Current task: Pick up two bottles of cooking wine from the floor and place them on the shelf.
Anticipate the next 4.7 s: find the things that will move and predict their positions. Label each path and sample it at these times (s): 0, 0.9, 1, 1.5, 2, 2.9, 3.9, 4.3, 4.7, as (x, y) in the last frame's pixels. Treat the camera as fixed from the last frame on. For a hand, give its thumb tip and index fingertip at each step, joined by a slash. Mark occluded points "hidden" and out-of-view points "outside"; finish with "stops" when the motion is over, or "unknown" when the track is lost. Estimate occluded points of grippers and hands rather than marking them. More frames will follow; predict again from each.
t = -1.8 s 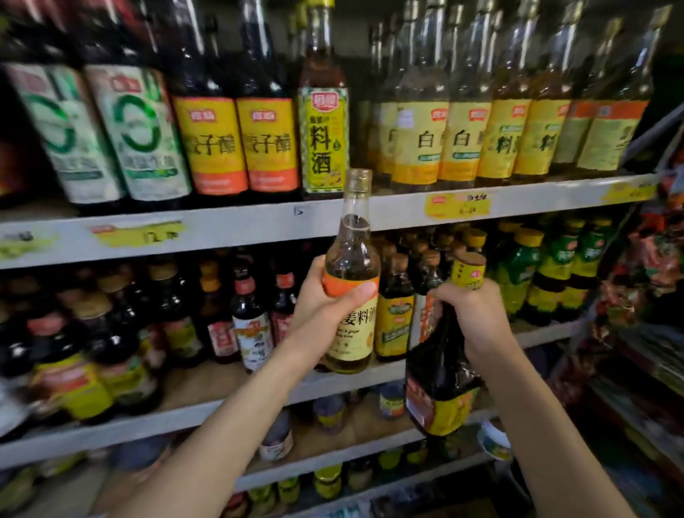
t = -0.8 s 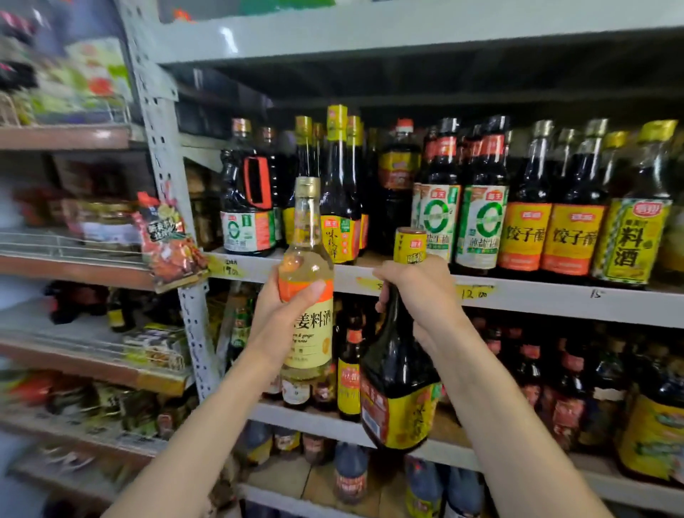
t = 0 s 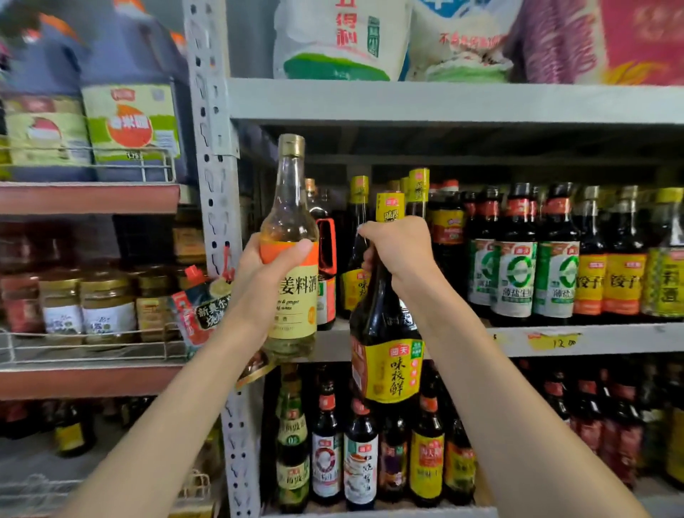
clear cooking wine bottle with yellow and orange label: (289, 258) (287, 235) (286, 235) (293, 254) (294, 292) (296, 315) (614, 371) outside outside
large dark sauce bottle with yellow label and gold cap: (387, 315) (364, 252) (364, 252) (366, 262) (365, 263) (364, 260) (423, 271) hidden hidden
left hand: (310, 243)/(297, 235) (300, 220)/(294, 216) (300, 221)/(294, 216) (306, 242)/(301, 234) (307, 280)/(305, 271) (310, 307)/(308, 291) (605, 351)/(593, 354) outside outside
right hand: (361, 228)/(364, 240) (346, 179)/(354, 185) (346, 180)/(353, 186) (350, 195)/(358, 201) (350, 204)/(383, 179) (352, 221)/(380, 202) (606, 280)/(602, 295) outside outside

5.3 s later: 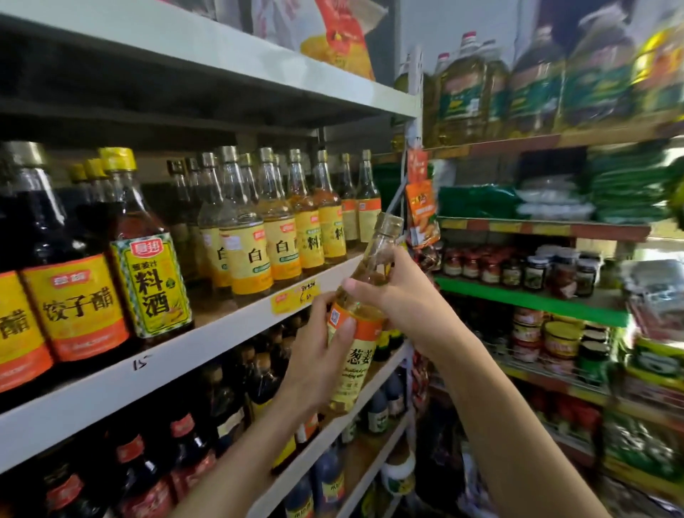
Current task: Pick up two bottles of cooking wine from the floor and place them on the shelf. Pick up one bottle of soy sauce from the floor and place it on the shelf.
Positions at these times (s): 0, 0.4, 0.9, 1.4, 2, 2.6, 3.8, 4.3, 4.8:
clear cooking wine bottle with yellow and orange label: (359, 318) (403, 303) (408, 275) (381, 183) (353, 199) (353, 209) (361, 209) hidden hidden
left hand: (356, 315)/(352, 294) (398, 297)/(387, 284) (408, 274)/(395, 265) (360, 240)/(360, 244) (343, 260)/(349, 266) (346, 261)/(355, 266) (356, 295)/(362, 298) outside outside
right hand: (338, 276)/(364, 257) (379, 273)/(396, 253) (383, 270)/(393, 252) (362, 168)/(375, 157) (335, 182)/(345, 182) (343, 185)/(347, 195) (394, 268)/(393, 265) outside outside

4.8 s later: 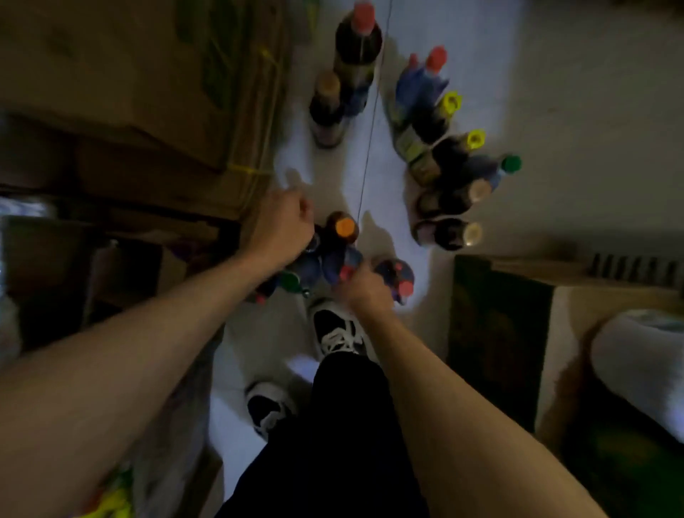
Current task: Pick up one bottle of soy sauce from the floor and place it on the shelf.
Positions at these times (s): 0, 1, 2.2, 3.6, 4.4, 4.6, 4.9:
plastic soy sauce jug with red cap and orange-brown label: (342, 264) (318, 212) hidden hidden hidden hidden hidden
left hand: (306, 209)/(306, 215) (308, 123)/(350, 152) unknown
right hand: (339, 278)/(354, 271) (350, 138)/(352, 131) unknown

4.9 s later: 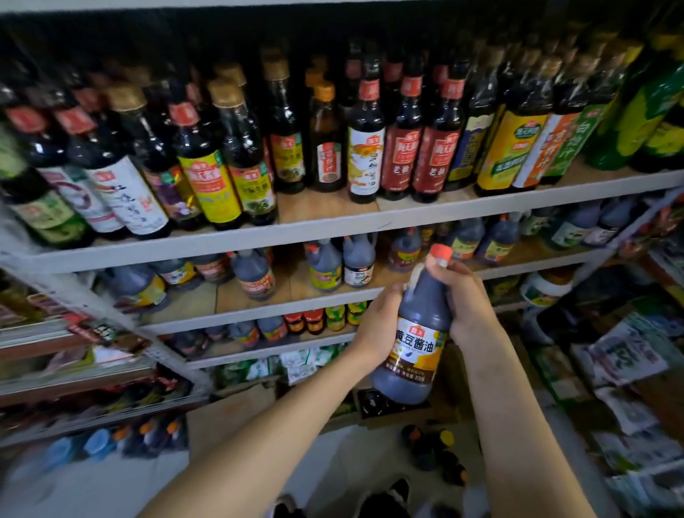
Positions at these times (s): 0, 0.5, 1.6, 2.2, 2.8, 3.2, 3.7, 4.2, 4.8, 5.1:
plastic soy sauce jug with red cap and orange-brown label: (418, 334) (280, 361) (182, 355) (155, 306) (167, 289) stops
small dark sauce bottle with orange cap and red label: hidden hidden hidden hidden hidden hidden (457, 471) (457, 471) (459, 471) (491, 473)
left hand: (402, 285)/(419, 297) (259, 314)/(282, 322) (150, 325)/(171, 328) (128, 303)/(142, 305) (131, 334)/(138, 330) (160, 347)/(163, 342) (389, 390)/(379, 400) (474, 431)/(468, 436) (459, 447)/(464, 451) (479, 456)/(486, 446)
right hand: (420, 263)/(422, 265) (279, 285)/(283, 289) (166, 339)/(185, 297) (144, 301)/(160, 279) (164, 281)/(168, 268) (191, 295)/(192, 271) (422, 435)/(418, 424) (477, 501)/(477, 490) (458, 473)/(461, 470) (503, 475)/(504, 472)

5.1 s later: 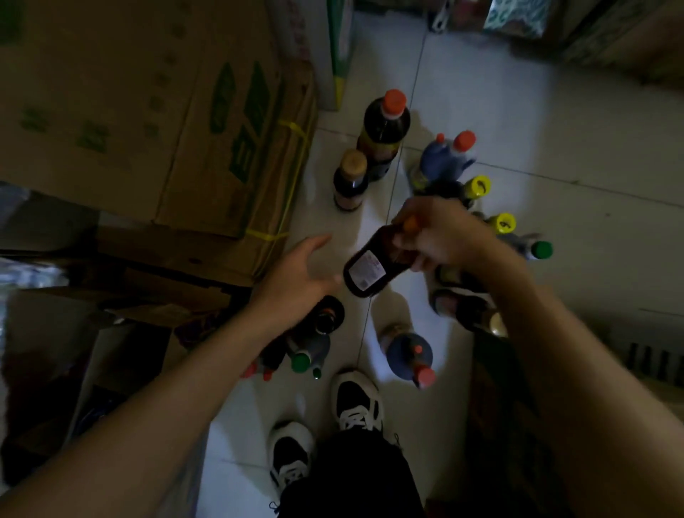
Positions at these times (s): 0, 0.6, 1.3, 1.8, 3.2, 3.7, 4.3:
small dark sauce bottle with orange cap and red label: (382, 260) (348, 224) hidden hidden hidden hidden hidden
left hand: (339, 272)/(331, 232) (371, 269)/(366, 234) unknown
right hand: (398, 237)/(394, 231) (358, 112)/(381, 169) unknown

